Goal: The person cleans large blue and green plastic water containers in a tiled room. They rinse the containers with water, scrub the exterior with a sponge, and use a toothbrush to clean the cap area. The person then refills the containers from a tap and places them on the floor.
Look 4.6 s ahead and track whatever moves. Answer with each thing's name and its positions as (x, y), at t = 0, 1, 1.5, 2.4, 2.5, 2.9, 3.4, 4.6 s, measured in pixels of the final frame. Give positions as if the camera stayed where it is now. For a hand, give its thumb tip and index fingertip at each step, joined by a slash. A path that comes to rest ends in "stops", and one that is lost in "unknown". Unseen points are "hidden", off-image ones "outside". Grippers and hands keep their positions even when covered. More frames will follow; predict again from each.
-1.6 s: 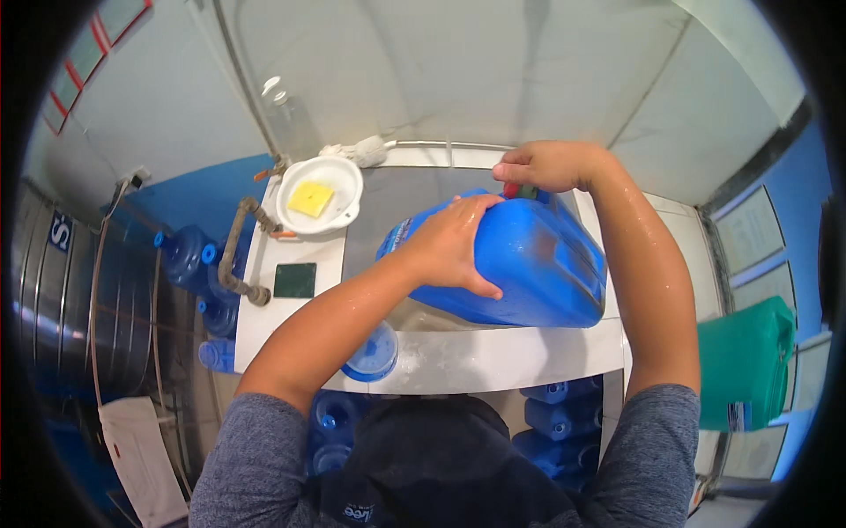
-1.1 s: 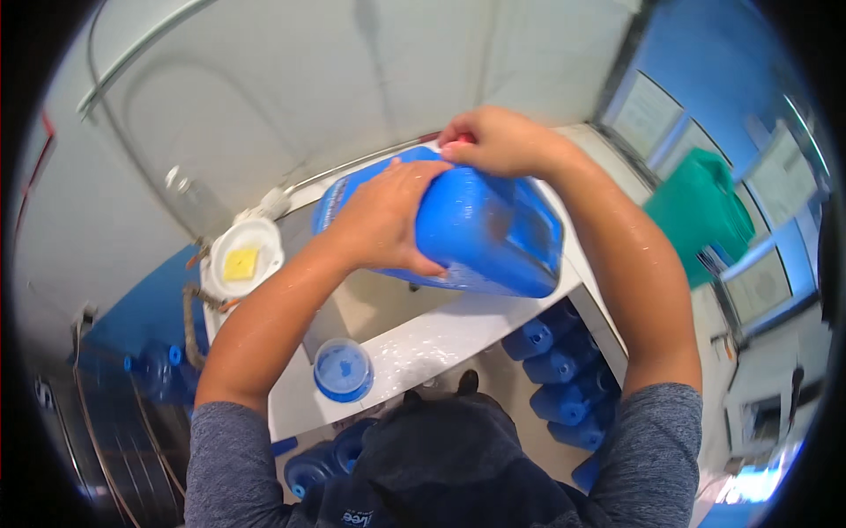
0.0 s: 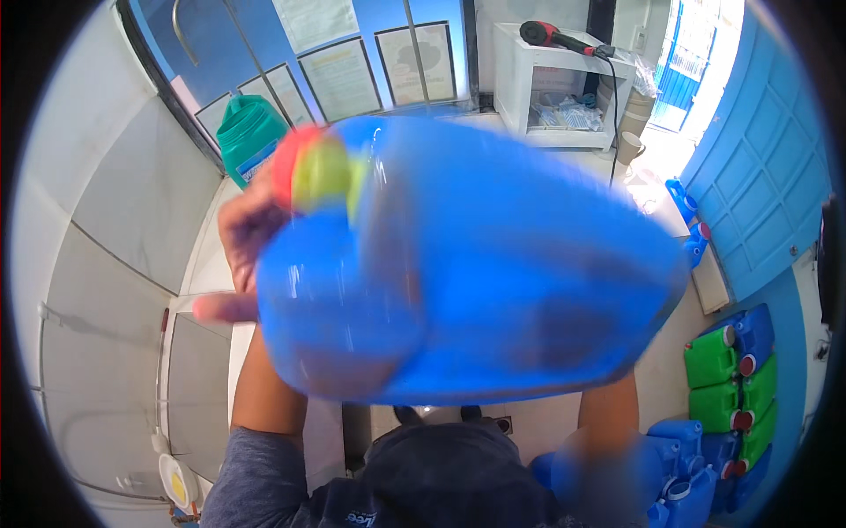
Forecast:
blue water container with open mouth and label: (463, 264) (433, 127) (429, 108) (427, 118) stops
bright blue screw lid: (240, 485) (240, 485) (240, 485) (240, 485) (240, 481) (187, 428) (198, 423) (198, 415)
translucent round inner lid: (234, 483) (234, 483) (234, 483) (234, 483) (235, 482) (181, 427) (196, 429) (184, 511)
left hand: (255, 256)/(272, 159) (473, 184)/(393, 164) (476, 157)/(406, 149) (267, 477)/(237, 492) (267, 476)/(238, 486) (231, 475)/(209, 486) (217, 463)/(214, 472) (176, 511)/(176, 512)
right hand: (614, 243)/(575, 219) (464, 96)/(442, 106) (470, 94)/(450, 99) (296, 372)/(302, 367) (259, 412)/(264, 407) (182, 425)/(182, 412) (193, 425)/(194, 420) (196, 403)/(192, 400)

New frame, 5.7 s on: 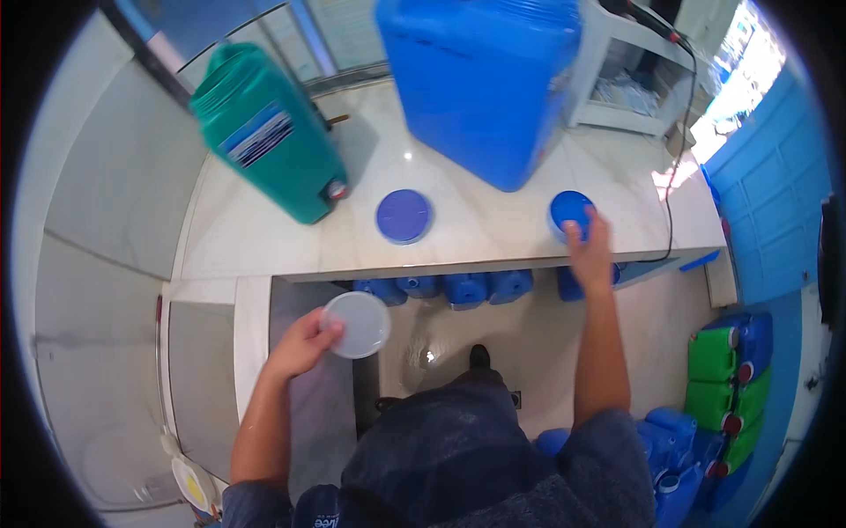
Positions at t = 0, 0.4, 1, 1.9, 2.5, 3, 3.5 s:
translucent round inner lid: (356, 325) (574, 213) stops
purple-blue screw lid with seal band: (403, 216) (406, 214) (331, 246) (385, 237) (401, 221) (399, 223) (403, 216)
dark gray cloth: hidden hidden hidden hidden (679, 28) (644, 24) (687, 29)
left hand: (341, 326)/(345, 323) (431, 248)/(406, 197) (336, 271)/(323, 225) (391, 271)/(380, 209) (420, 247)/(385, 197) (420, 251)/(384, 201) (421, 242)/(391, 195)
right hand: (569, 229)/(585, 214) (574, 215)/(590, 200) (364, 119)/(368, 120) (360, 149)/(353, 150) (681, 46)/(685, 40) (648, 34)/(661, 36) (669, 90)/(671, 57)

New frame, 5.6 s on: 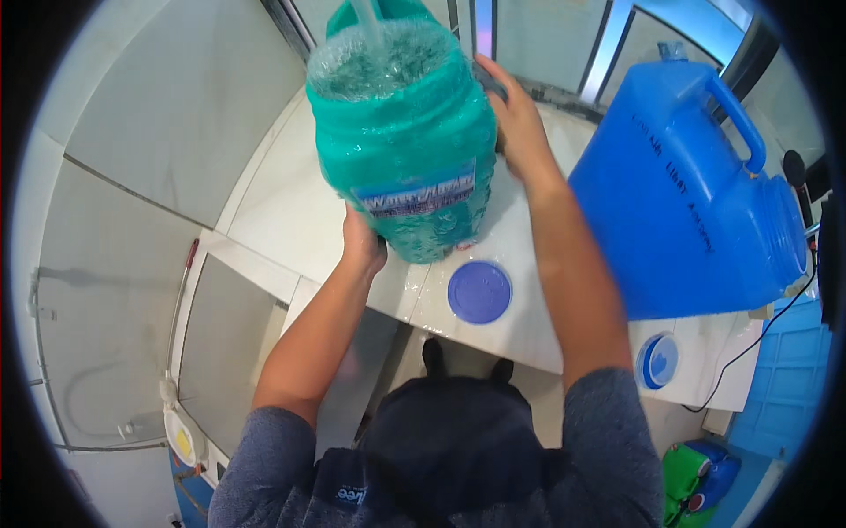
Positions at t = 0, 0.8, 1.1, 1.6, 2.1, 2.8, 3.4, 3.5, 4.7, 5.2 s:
teal green water container: (403, 139) (407, 136) (407, 136) (407, 136) (407, 136) (407, 136) (420, 143) (412, 144) (506, 428) (577, 427)
purple-blue screw lid with seal band: (478, 292) (389, 306) (209, 142) (371, 70) (381, 74) (397, 68) (406, 72) (398, 77) (556, 455) (610, 434)
dark gray cloth: (489, 82) (580, 332) (589, 469) (727, 434) hidden hidden hidden hidden hidden hidden
left hand: (355, 186)/(376, 180) (391, 313)/(378, 259) (182, 177)/(197, 72) (371, 64)/(391, 16) (413, 66)/(411, 31) (352, 114)/(319, 11) (396, 110)/outside (370, 64)/outside (463, 459)/(471, 426) (575, 431)/(571, 417)
right hand: (489, 101)/(485, 68) (585, 339)/(590, 300) (577, 466)/(581, 469) (719, 425)/(731, 431) unknown

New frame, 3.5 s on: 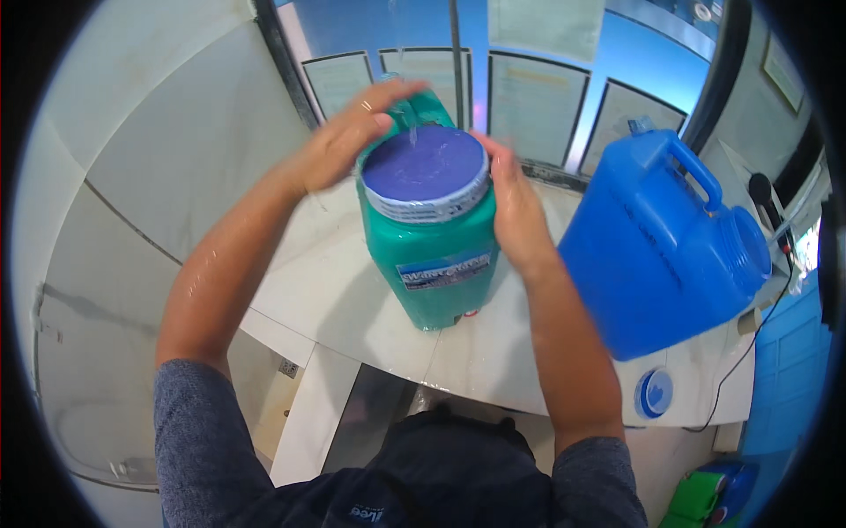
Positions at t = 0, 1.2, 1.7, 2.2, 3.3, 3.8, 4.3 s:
teal green water container: (430, 224) (514, 470) (580, 472) (707, 450) stops
purple-blue screw lid with seal band: (426, 169) (569, 487) (617, 475) (729, 461) stops
left hand: (409, 159)/(424, 83) (481, 500)/(485, 472) (582, 478)/(577, 466) (678, 491)/(681, 483) (622, 514)/(624, 507) outside outside
right hand: (507, 158)/(476, 150) (540, 436)/(537, 424) outside outside outside outside outside

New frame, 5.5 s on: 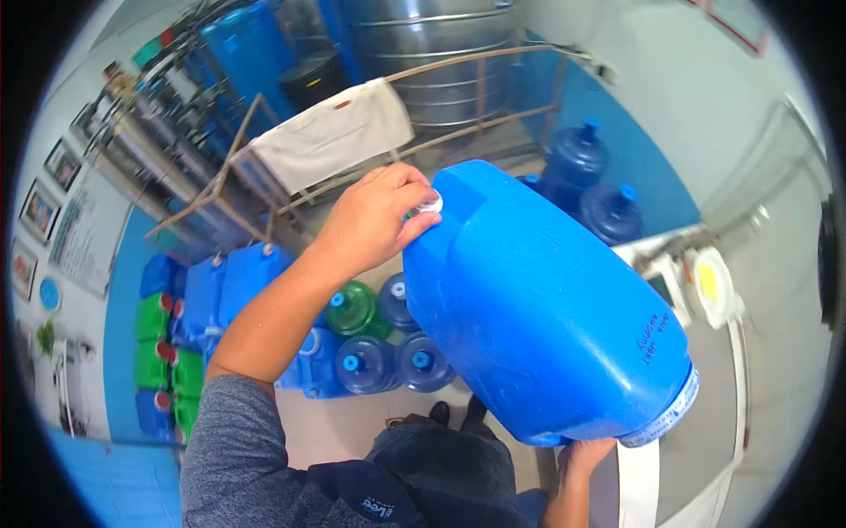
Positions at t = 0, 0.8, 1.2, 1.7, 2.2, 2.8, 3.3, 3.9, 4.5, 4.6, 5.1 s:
blue water container with sealed lid: (542, 304) (694, 475) (701, 461) (700, 460) (699, 446) (702, 463) stops
printed plastic spigot seal: (430, 203) (752, 377) hidden hidden hidden hidden hidden hidden hidden hidden (768, 388)
left hand: (429, 217)/(433, 196) (745, 381)/(754, 374) (756, 370)/(760, 370) (755, 374)/(763, 375) (759, 359)/(758, 352) (763, 384)/(764, 381) (764, 384)/(766, 381) (765, 384)/(766, 384) (765, 383)/(769, 385) (764, 384)/(769, 386) (765, 385)/(770, 394)
right hand: (588, 412)/(599, 403) outside (646, 523)/(650, 527) (645, 510)/(647, 514) (648, 510)/(655, 510) (645, 510)/(648, 510) (647, 511)/(649, 511) (641, 510)/(645, 509) stops

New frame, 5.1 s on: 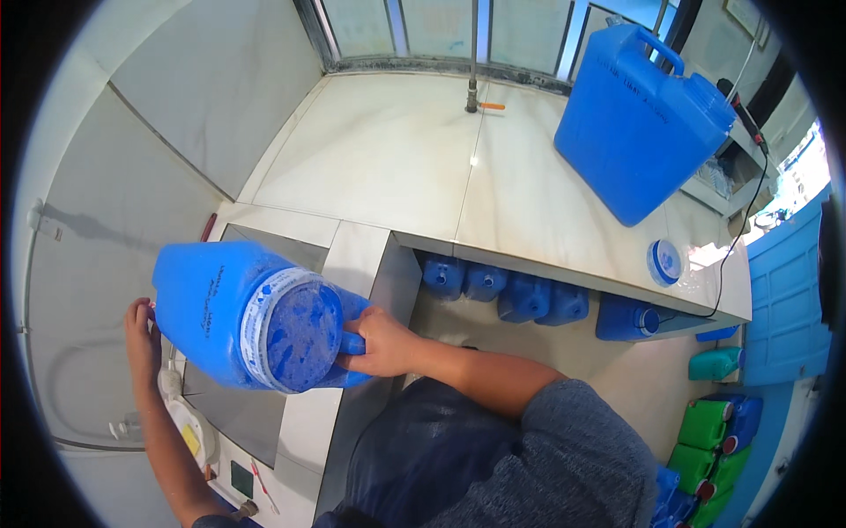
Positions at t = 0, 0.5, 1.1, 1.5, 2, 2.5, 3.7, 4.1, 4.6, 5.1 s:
blue water container with sealed lid: (254, 317) (279, 276) (241, 290) (231, 318) (228, 318) (220, 314) (222, 312) (230, 307) (228, 303) (221, 305)
printed plastic spigot seal: (151, 315) (167, 311) (192, 356) (195, 371) (197, 361) (197, 362) (196, 361) (200, 366) (189, 351) (147, 312)
left hand: (155, 321)/(151, 307) (180, 321)/(163, 305) (216, 362)/(178, 344) (226, 371)/(183, 354) (224, 362)/(178, 348) (240, 380)/(180, 343) (220, 363)/(188, 351) (209, 365)/(196, 364) (188, 346)/(181, 345) (155, 331)/(147, 321)
right hand: (340, 361)/(339, 346) (385, 282)/(376, 262) (220, 341)/(202, 345) (205, 356)/(202, 353) (210, 348)/(205, 347) (212, 365)/(202, 357) (213, 375)/(208, 368) (191, 294)/(192, 269) (205, 297)/(192, 272) (206, 309)/(186, 283)

